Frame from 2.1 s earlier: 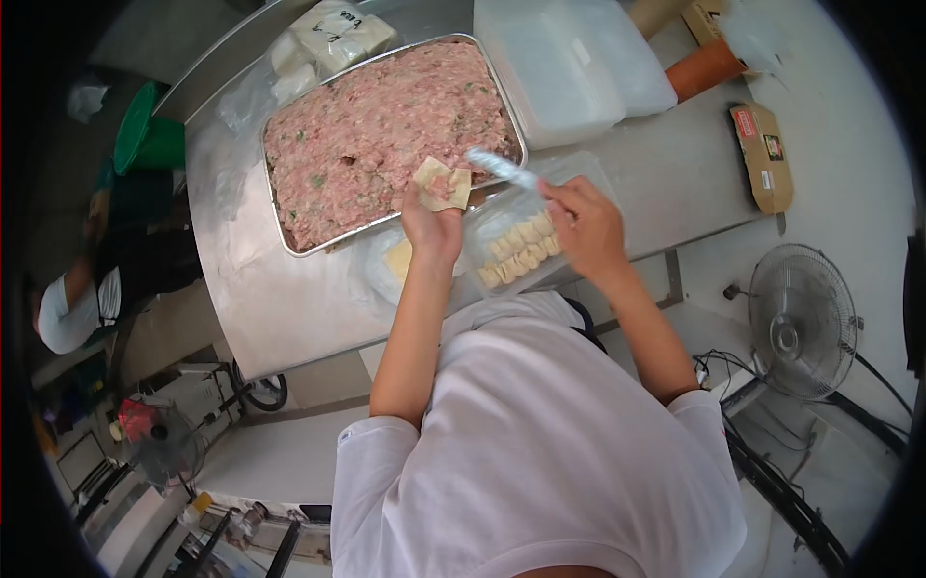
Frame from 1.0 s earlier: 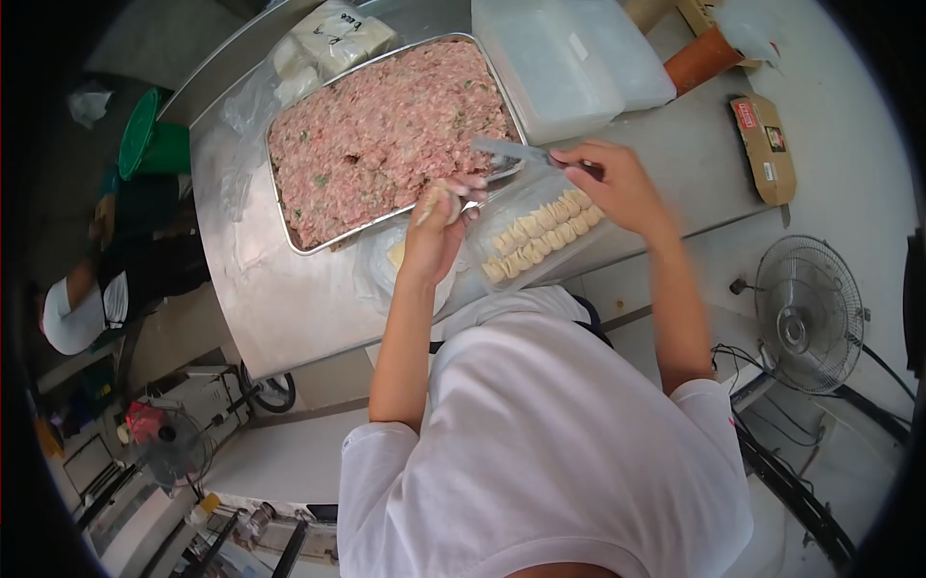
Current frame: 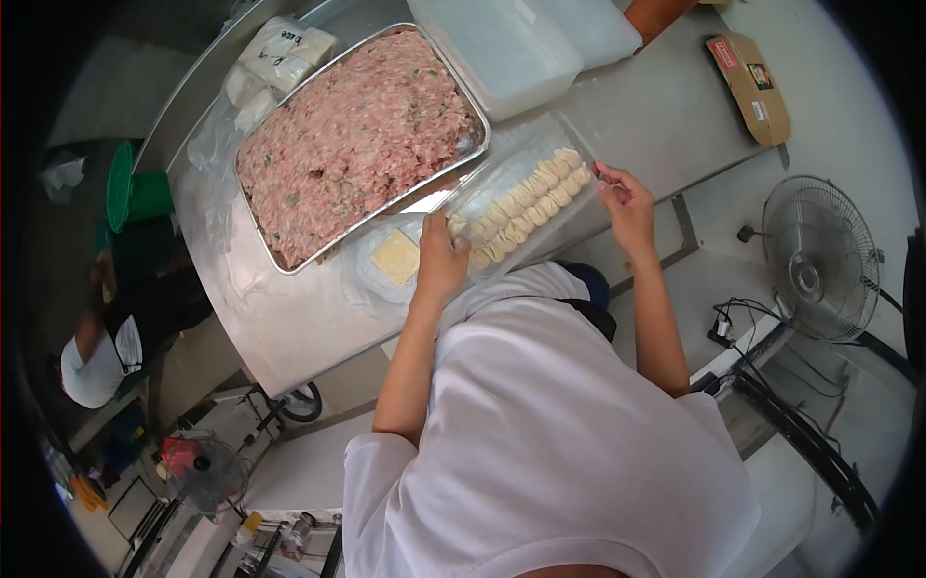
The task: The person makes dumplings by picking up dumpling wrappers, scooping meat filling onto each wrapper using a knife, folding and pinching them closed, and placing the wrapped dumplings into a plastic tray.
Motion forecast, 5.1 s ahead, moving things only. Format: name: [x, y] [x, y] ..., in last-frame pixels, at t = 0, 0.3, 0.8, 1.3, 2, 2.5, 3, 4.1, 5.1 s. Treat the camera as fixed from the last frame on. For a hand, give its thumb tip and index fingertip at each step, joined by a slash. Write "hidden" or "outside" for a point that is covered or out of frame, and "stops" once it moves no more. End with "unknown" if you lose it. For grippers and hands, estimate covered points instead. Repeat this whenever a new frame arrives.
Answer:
metal table knife: [590, 160] [592, 159] [593, 158] [567, 153] [547, 165] [530, 171] [487, 127] [460, 170] [460, 205]
square dumpling wrapper: [396, 257] [396, 257] [396, 257] [396, 257] [398, 248] [400, 250] [361, 249] [404, 206] [400, 212]
left hand: [466, 236]/[456, 214] [480, 242]/[465, 228] [471, 245]/[465, 229] [412, 264]/[398, 262] [418, 252]/[408, 255] [399, 251]/[397, 252] [339, 243]/[336, 235] [373, 204]/[385, 181] [430, 223]/[413, 203]
right hand: [598, 179]/[597, 160] [600, 179]/[598, 160] [603, 177]/[602, 158] [579, 171]/[575, 150] [564, 183]/[558, 164] [547, 189]/[539, 168] [499, 126]/[494, 119] [479, 174]/[461, 169] [499, 209]/[468, 202]

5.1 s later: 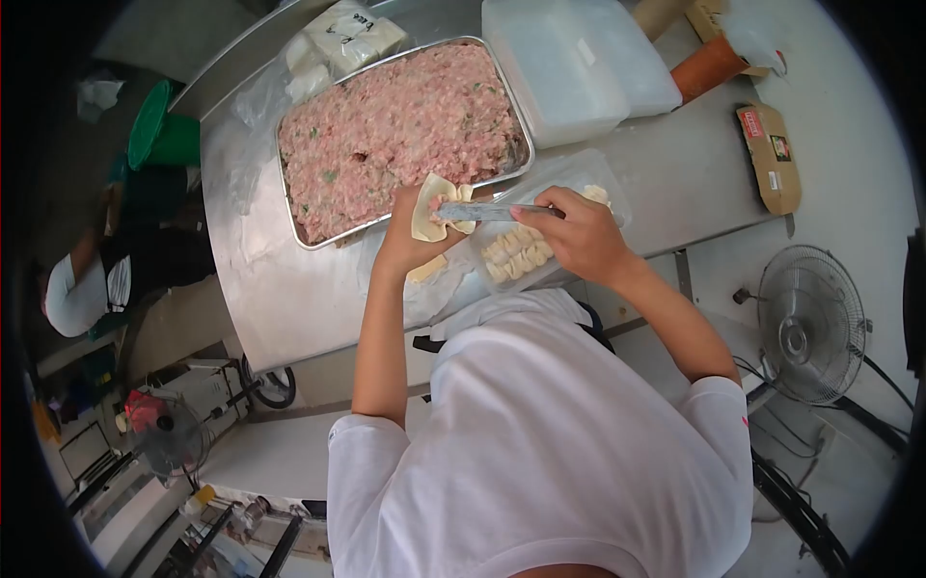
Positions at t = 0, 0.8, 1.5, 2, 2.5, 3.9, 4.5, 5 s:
metal table knife: [509, 212] [529, 179] [558, 180] [550, 158] [564, 156] [616, 203] [642, 208] [606, 194]
square dumpling wrapper: [441, 210] [430, 205] [470, 177] [468, 178] [456, 216] [501, 250] [492, 255] [486, 258]
square dumpling wrapper: [427, 267] [427, 267] [427, 267] [427, 267] [427, 267] [427, 267] [427, 267] [420, 247]
left hand: [474, 223]/[462, 202] [389, 175]/[417, 194] [496, 174]/[490, 175] [478, 180]/[479, 181] [462, 209]/[456, 201] [502, 262]/[499, 254] [548, 251]/[552, 214] [439, 265]/[427, 259]
right hand: [543, 223]/[518, 211] [546, 190]/[537, 176] [595, 185]/[571, 167] [580, 169]/[557, 151] [591, 165]/[578, 151] [632, 209]/[622, 202] [652, 228]/[647, 210] [625, 212]/[616, 190]

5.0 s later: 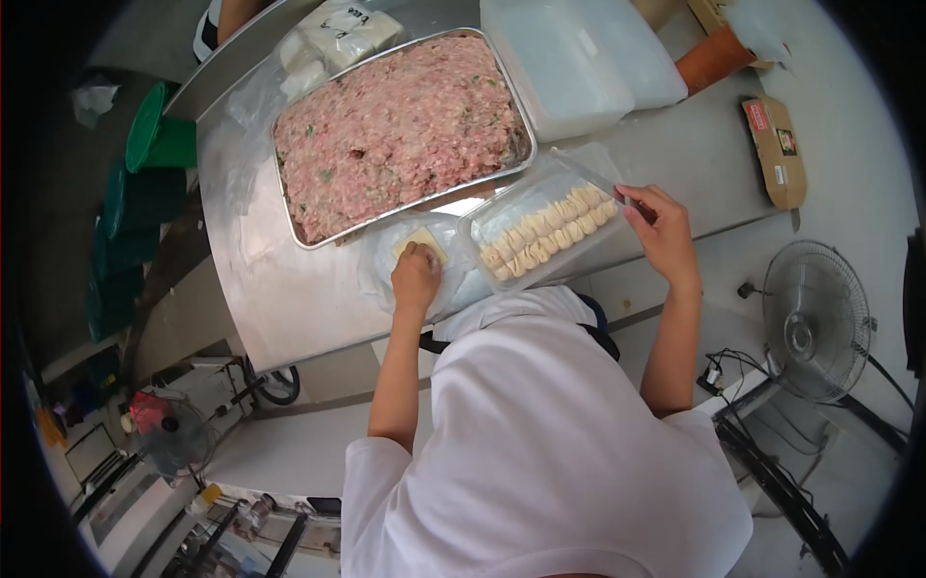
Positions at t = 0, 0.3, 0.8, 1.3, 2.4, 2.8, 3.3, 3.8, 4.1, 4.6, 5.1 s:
metal table knife: [611, 191] [579, 197] [565, 205] [531, 150] [504, 185] [526, 183] [557, 175] [517, 199] [518, 215] [574, 162] [584, 178]
square dumpling wrapper: [420, 246] [416, 245] [409, 250] [391, 247] [457, 177] [444, 180] [440, 180] [452, 180] [444, 209] [440, 205] [415, 187]
left hand: [440, 262]/[428, 256] [441, 259]/[435, 257] [399, 245]/[396, 245] [371, 235]/[375, 223] [427, 168]/[448, 150] [418, 174]/[439, 155] [410, 177]/[429, 155] [426, 166]/[450, 147] [478, 220]/[465, 183] [468, 192]/[469, 198] [347, 177]/[395, 185]
right hand: [630, 209]/[621, 186] [603, 213]/[591, 194] [587, 218]/[579, 200] [540, 148]/[532, 148] [530, 193]/[513, 182] [553, 197]/[537, 174] [577, 181]/[568, 169] [539, 210]/[524, 189] [543, 225]/[524, 200] [605, 174]/[584, 151] [591, 195]/[591, 172]

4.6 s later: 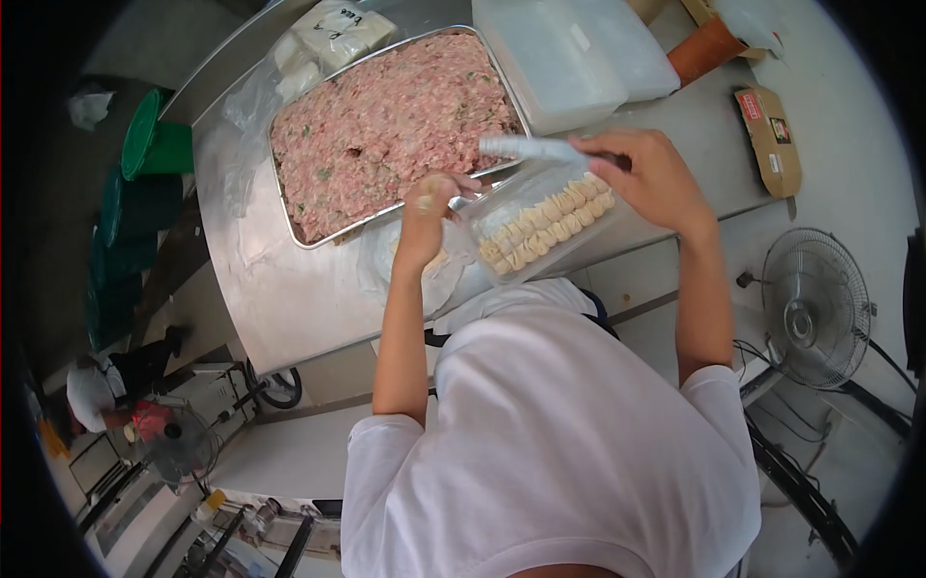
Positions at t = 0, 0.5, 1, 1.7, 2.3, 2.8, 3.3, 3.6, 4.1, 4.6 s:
metal table knife: [570, 152] [580, 169] [686, 209] [690, 213] [681, 204] [673, 201] [623, 179] [584, 184] [555, 194] [563, 145]
square dumpling wrapper: [438, 199] [412, 182] [563, 194] [589, 166] [587, 165] [592, 171] stops
square dumpling wrapper: [431, 249] [431, 249] [431, 249] [431, 249] [431, 249] [431, 249] [418, 242] [420, 242] [418, 242] [362, 244]
left hand: [466, 185]/[467, 191] [346, 173]/[394, 179] [582, 178]/[582, 198] [598, 174]/[595, 158] [590, 177]/[598, 165] [565, 182]/[575, 167] [440, 253]/[432, 252] [440, 253]/[430, 251] [428, 254]/[426, 251] [341, 237]/[348, 227]
right hand: [601, 162]/[580, 140] [588, 185]/[587, 164] [685, 227]/[691, 211] [688, 228]/[693, 214] [681, 220]/[686, 205] [673, 219]/[678, 203] [627, 198]/[628, 175] [594, 204]/[592, 180] [567, 213]/[563, 189] [567, 151]/[557, 142]

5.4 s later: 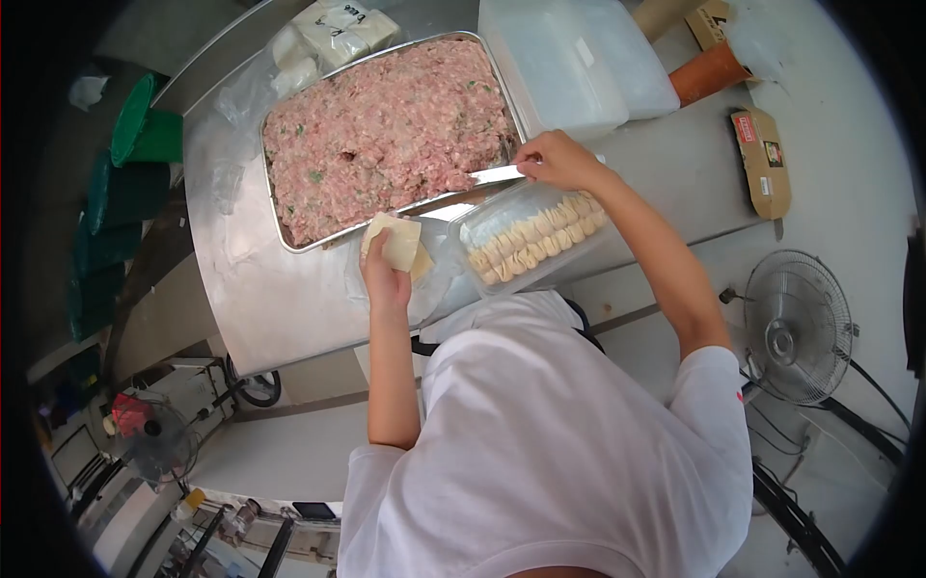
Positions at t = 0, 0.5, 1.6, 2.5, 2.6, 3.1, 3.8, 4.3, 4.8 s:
metal table knife: [521, 169] [509, 213] [557, 208] [639, 226] [653, 231] [664, 244] [657, 228] [633, 218] [629, 219]
square dumpling wrapper: [392, 241] [450, 192] [462, 212] [508, 202] [542, 211] [563, 194] [565, 190] [574, 191] [570, 199]
left hand: [383, 229]/[383, 213] [418, 184]/[440, 168] [475, 211]/[468, 209] [480, 155]/[503, 199] [550, 178]/[546, 209] [578, 199]/[574, 170] [572, 199]/[578, 182] [589, 211]/[600, 181] [574, 219]/[582, 184]
right hand: [525, 166]/[519, 164] [535, 229]/[515, 211] [589, 215]/[558, 202] [643, 245]/[644, 227] [654, 251]/[657, 235] [665, 261]/[668, 246] [659, 247]/[662, 232] [614, 225]/[636, 211] [617, 226]/[629, 216]

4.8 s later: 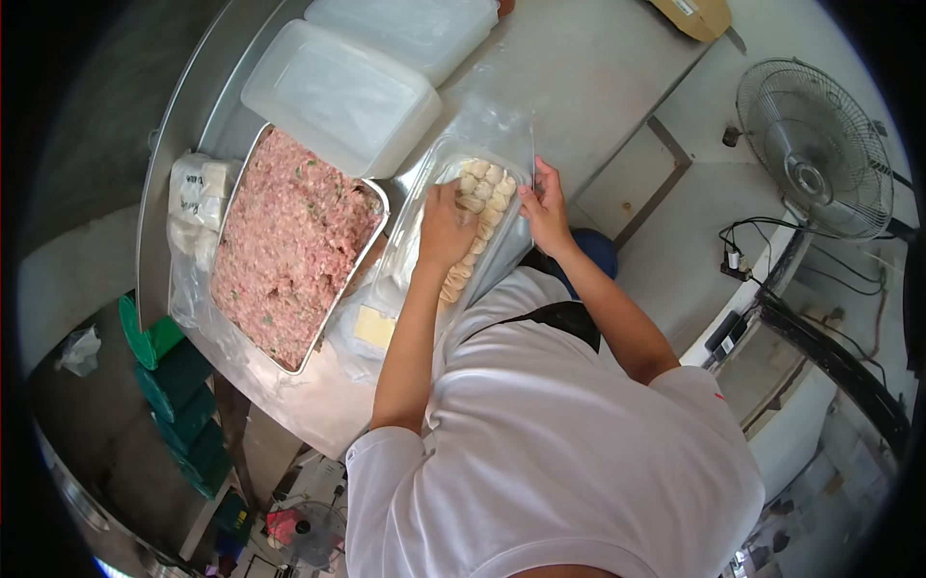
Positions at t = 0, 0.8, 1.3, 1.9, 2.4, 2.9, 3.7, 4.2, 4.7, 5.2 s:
metal table knife: [534, 162] [552, 160] [434, 217] [391, 234] [361, 205] [363, 225] [365, 228] [357, 276] [366, 283] [418, 220]
square dumpling wrapper: [373, 327] [373, 327] [372, 320] [342, 339] [348, 343] [341, 327] [352, 320] [338, 270] [336, 274] [333, 279]
left hand: [470, 210]/[454, 171] [366, 336]/[361, 330] [380, 328]/[379, 329] [322, 347]/[324, 346] [329, 349]/[325, 344] [321, 337]/[319, 320] [334, 328]/[330, 314] [308, 300]/[307, 271] [308, 304]/[305, 276] [304, 303]/[303, 278]
right hand: [521, 182]/[534, 156] [551, 180]/[552, 156] [453, 235]/[438, 216] [419, 231]/[398, 224] [365, 206]/[372, 205] [361, 216]/[361, 214] [363, 221]/[361, 218] [387, 271]/[360, 275] [391, 284]/[366, 278] [423, 216]/[409, 203]

